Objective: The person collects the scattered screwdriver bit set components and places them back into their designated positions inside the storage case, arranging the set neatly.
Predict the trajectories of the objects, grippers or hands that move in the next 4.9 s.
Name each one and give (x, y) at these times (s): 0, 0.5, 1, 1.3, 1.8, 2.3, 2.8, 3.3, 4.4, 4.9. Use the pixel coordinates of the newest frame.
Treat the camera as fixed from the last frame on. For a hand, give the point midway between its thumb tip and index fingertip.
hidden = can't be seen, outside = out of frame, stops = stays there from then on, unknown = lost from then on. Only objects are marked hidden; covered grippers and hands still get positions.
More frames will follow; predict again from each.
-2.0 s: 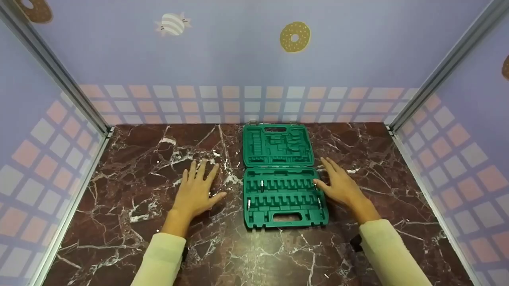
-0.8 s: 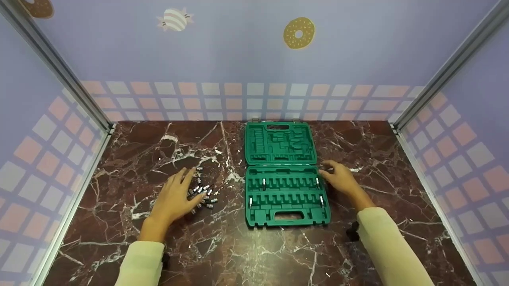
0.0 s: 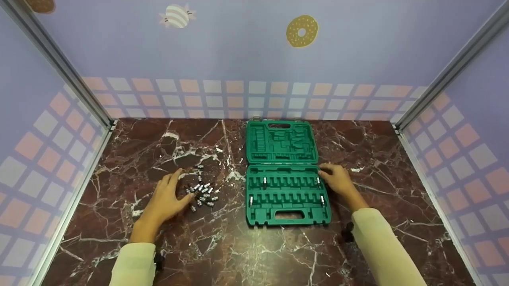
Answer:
chrome socket screwdriver bit: (193, 208) (193, 208) (193, 208) (193, 208) (193, 207) (194, 207) (195, 206) (197, 204) (217, 194) (230, 190)
left hand: (184, 178) (181, 183) (190, 199) (193, 205) (192, 206) (193, 205) (193, 205) (194, 202) (217, 191) (229, 188)

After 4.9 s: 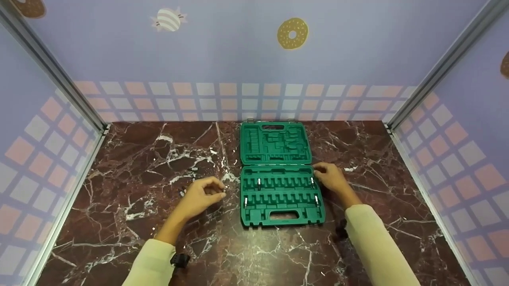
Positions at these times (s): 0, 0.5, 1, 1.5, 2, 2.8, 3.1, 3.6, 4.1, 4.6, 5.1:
chrome socket screwdriver bit: (224, 191) (242, 187) (264, 183) (278, 181) (292, 184) (307, 191) (308, 192) (310, 196) stops
left hand: (223, 189) (241, 185) (262, 180) (277, 178) (291, 182) (306, 188) stops

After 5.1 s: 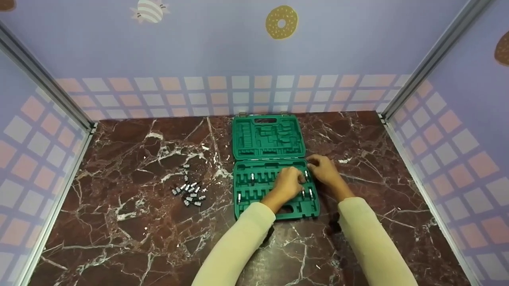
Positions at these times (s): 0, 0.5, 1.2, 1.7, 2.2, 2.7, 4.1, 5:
left hand: (302, 181) (299, 179) (286, 173) (268, 168) (247, 167) (211, 169) (173, 189) (174, 191)

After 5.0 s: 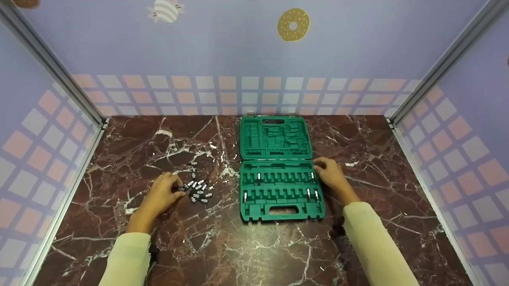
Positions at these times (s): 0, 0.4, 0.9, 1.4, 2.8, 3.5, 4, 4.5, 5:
chrome socket screwdriver bit: (181, 189) (181, 190) (183, 190) (185, 188) (221, 181) (247, 181) (263, 180) (282, 183) (292, 186)
left hand: (181, 187) (181, 188) (181, 189) (182, 187) (219, 178) (245, 178) (261, 179) (280, 180) (290, 182)

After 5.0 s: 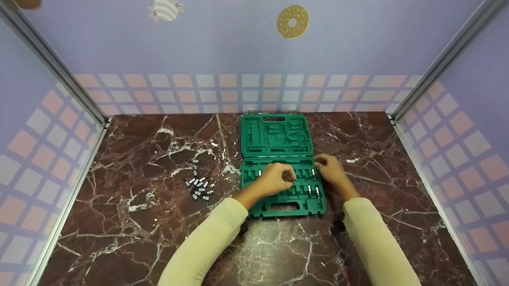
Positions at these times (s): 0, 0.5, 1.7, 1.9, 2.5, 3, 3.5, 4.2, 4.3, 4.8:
chrome socket screwdriver bit: (293, 182) (300, 184) (303, 190) stops
left hand: (291, 179) (298, 181) (302, 182) (302, 181) (301, 180) (301, 180) (299, 181) (278, 175) (273, 173) (249, 170)

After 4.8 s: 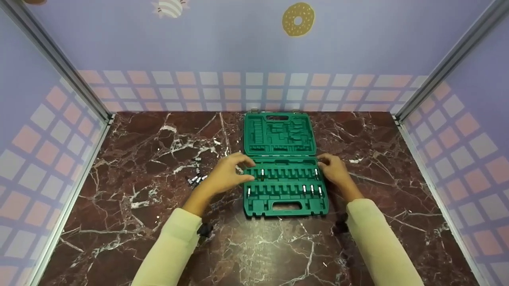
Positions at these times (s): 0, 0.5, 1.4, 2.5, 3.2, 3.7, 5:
chrome socket screwdriver bit: (190, 181) (190, 181) (190, 181) (189, 182) (191, 183) (197, 178) (239, 170)
left hand: (252, 169) (224, 168) (193, 176) (187, 180) (188, 181) (193, 176) (234, 168)

